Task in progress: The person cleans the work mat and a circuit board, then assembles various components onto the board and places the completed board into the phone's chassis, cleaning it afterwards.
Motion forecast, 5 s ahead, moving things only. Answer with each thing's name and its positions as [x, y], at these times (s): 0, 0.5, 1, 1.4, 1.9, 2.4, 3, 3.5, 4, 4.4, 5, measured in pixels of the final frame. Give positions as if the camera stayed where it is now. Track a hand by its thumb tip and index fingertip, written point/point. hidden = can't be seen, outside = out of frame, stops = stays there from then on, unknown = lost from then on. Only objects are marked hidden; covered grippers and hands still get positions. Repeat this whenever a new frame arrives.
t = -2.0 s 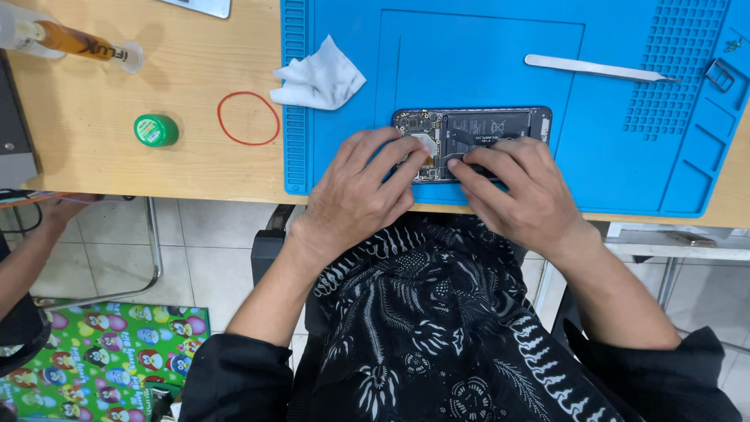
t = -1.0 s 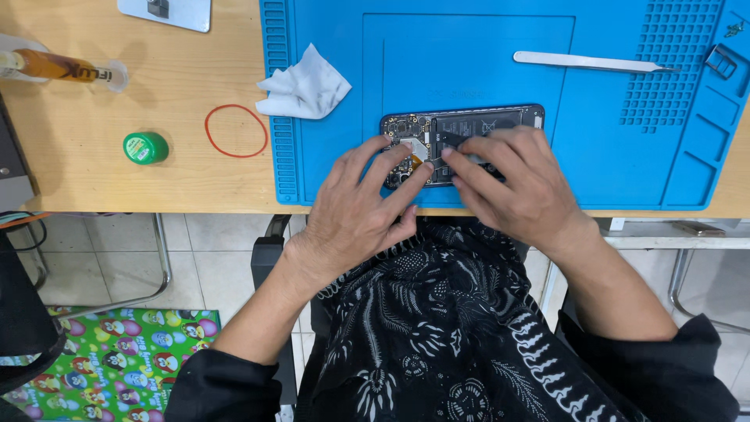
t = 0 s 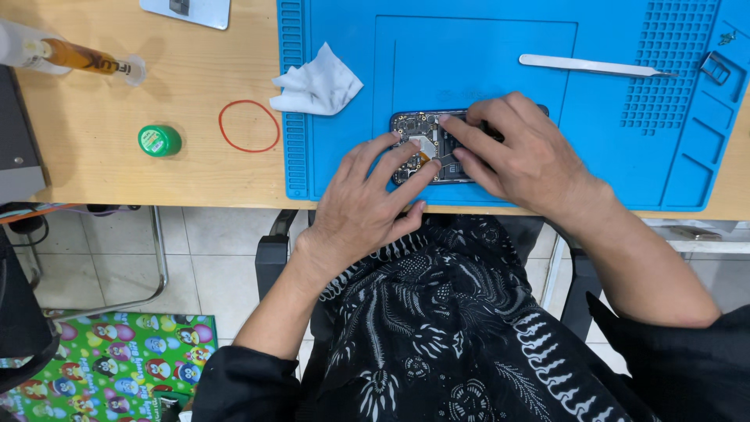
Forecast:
opened smartphone: [469, 145] [466, 146] [465, 147] [465, 146] [471, 151] [488, 119] [489, 118] [485, 119] [492, 123] [483, 131] [478, 118]
left hand: [423, 196]/[434, 164] [423, 196]/[433, 164] [419, 196]/[430, 166] [420, 198]/[423, 161] [436, 154]/[425, 112] [487, 94]/[547, 82] [478, 104]/[544, 91] [479, 103]/[543, 99] [516, 107]/[529, 54] [514, 114]/[513, 79] [509, 121]/[454, 50]
right hand: [453, 147]/[446, 118] [457, 147]/[446, 118] [481, 135]/[443, 125] [463, 161]/[443, 100] [470, 196]/[469, 96] [537, 91]/[522, 69] [536, 86]/[526, 62] [532, 93]/[525, 69] [525, 104]/[523, 88] [512, 120]/[515, 97] [527, 101]/[527, 78]

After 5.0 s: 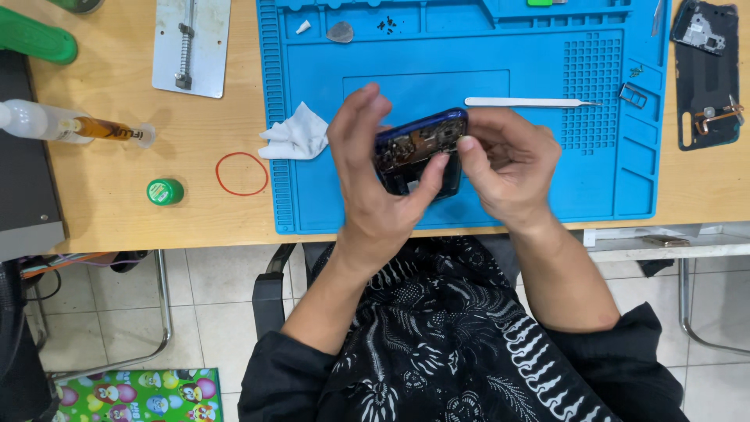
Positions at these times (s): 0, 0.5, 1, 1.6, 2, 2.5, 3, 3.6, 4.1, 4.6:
opened smartphone: [420, 152] [400, 181] stops
metal tweezers: [529, 102] [533, 109] [573, 173] [534, 219] [533, 218] [536, 215] [536, 213] stops
left hand: [443, 153]/[382, 105] [442, 185]/[462, 146] [440, 186]/[451, 168] [435, 207]/[440, 202] [437, 205]/[439, 203] [433, 202]/[439, 202] [434, 201]/[440, 203] [436, 200]/[439, 202] stops
right hand: [461, 136]/[461, 119] [538, 129]/[546, 108] [550, 173]/[540, 165] [472, 208]/[472, 206] [469, 205]/[470, 205] stops

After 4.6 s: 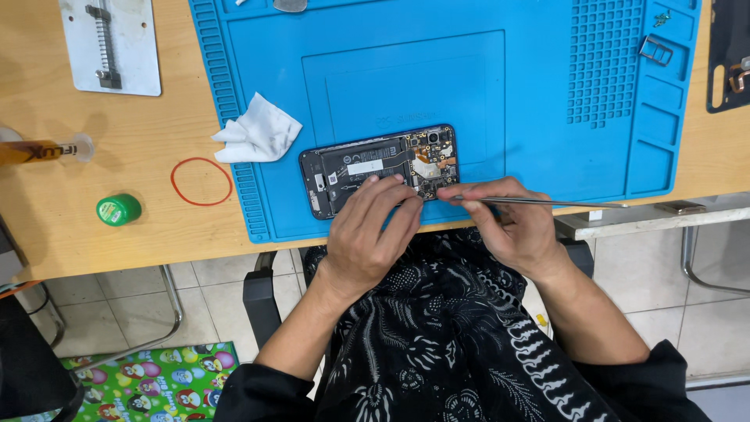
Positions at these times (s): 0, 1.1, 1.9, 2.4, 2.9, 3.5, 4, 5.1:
opened smartphone: [379, 171] [380, 174] [381, 170] [418, 169] [417, 166] [417, 173] [410, 171] [416, 168]
metal tweezers: [534, 202] [532, 85] [524, 91] stops
black and silver motherboard cover: outside outside outside outside [583, 41] [364, 156] [349, 157] [472, 157]
left hand: [422, 201]/[420, 201] [424, 209]/[431, 174] [409, 201]/[414, 152] [445, 204]/[455, 153] [454, 210]/[454, 152] [402, 174]/[361, 140] [379, 177]/[337, 145] [480, 194]/[474, 146]
right hand: [459, 199]/[459, 196] [559, 105]/[540, 81] [535, 156]/[528, 132] outside unknown

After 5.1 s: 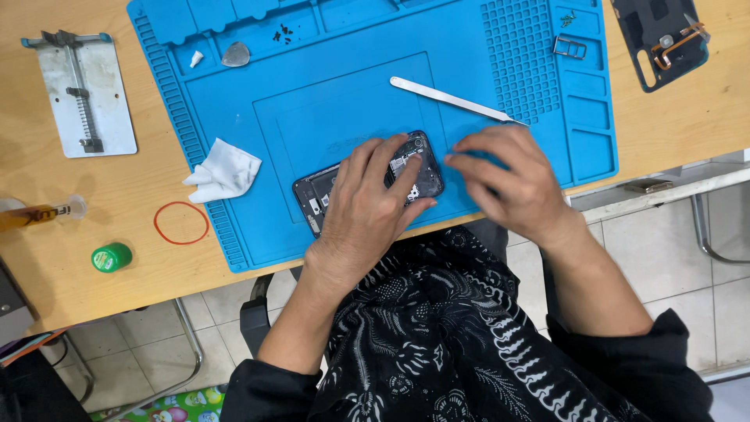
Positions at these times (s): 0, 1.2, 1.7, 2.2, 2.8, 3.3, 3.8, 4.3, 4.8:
opened smartphone: [368, 184] [369, 179] [368, 182] [372, 182] [369, 182] [372, 179] [374, 187] [375, 185] [449, 197]
left hand: [433, 199]/[415, 156] [440, 200]/[419, 143] [429, 186]/[417, 142] [405, 167]/[417, 142] [377, 192]/[395, 172] [387, 204]/[394, 179] [395, 219]/[393, 159] [364, 208]/[353, 170] [400, 250]/[429, 197]
right hand: [463, 165]/[449, 161] [445, 189]/[433, 172] [461, 200]/[440, 188] [441, 206]/[416, 195] [444, 218]/[416, 195] [446, 219]/[419, 202] [495, 169]/[480, 154] [523, 126]/[511, 110] [531, 229]/[492, 112]

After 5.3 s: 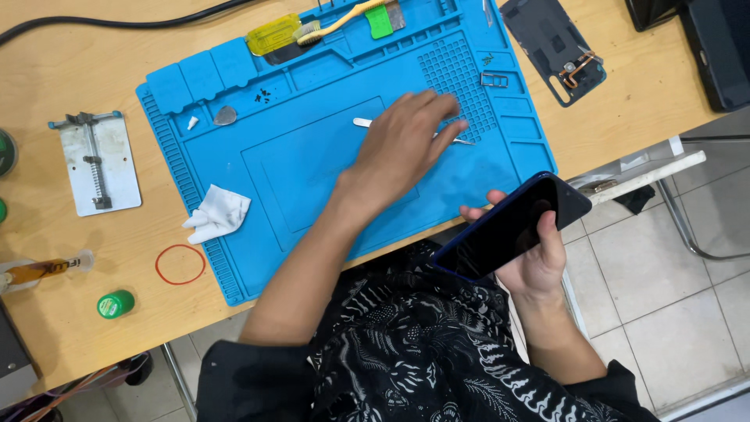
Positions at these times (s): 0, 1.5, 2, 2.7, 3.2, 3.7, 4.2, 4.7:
opened smartphone: [510, 227] [481, 242] [471, 230] [367, 231] [368, 193] stops
SIM card tray: [493, 80] hidden [420, 193] hidden hidden hidden hidden hidden
white cleaning cloth: [218, 213] [218, 213] [218, 213] [218, 213] [212, 211] [220, 225] [171, 214] [147, 232]
left hand: [463, 127]/[457, 119] [448, 210]/[462, 208] [430, 222]/[404, 181] [322, 250]/[325, 200] [251, 212]/[246, 191] [208, 225]/[209, 210] [230, 211]/[193, 185] [335, 237]/[294, 182]
right hand: [552, 214]/[499, 194] [569, 222]/[475, 215] [561, 219]/[467, 210] [353, 292]/[336, 202] [322, 234]/[306, 187] [408, 181]/[408, 149] [459, 183]/[446, 186] [428, 181]/[424, 179]

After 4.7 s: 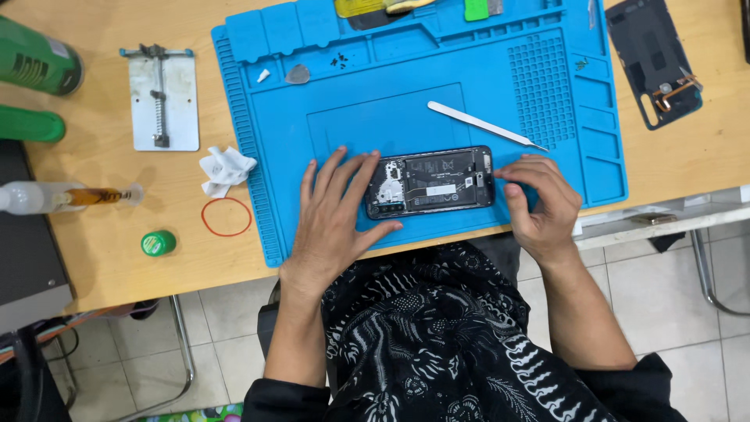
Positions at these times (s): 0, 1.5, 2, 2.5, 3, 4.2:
white cleaning cloth: [226, 170] [309, 265] [316, 184] [321, 174] [252, 230] [259, 228]
green spray can: [35, 56] hidden hidden outside [226, 355] [241, 317]
left hand: [400, 217]/[376, 152] [248, 309]/[262, 323] unknown
right hand: [514, 181]/[507, 178] [319, 270]/[300, 249] [312, 188]/[304, 174] [306, 182]/[297, 163] [263, 234]/[219, 222] [276, 236]/[231, 219]

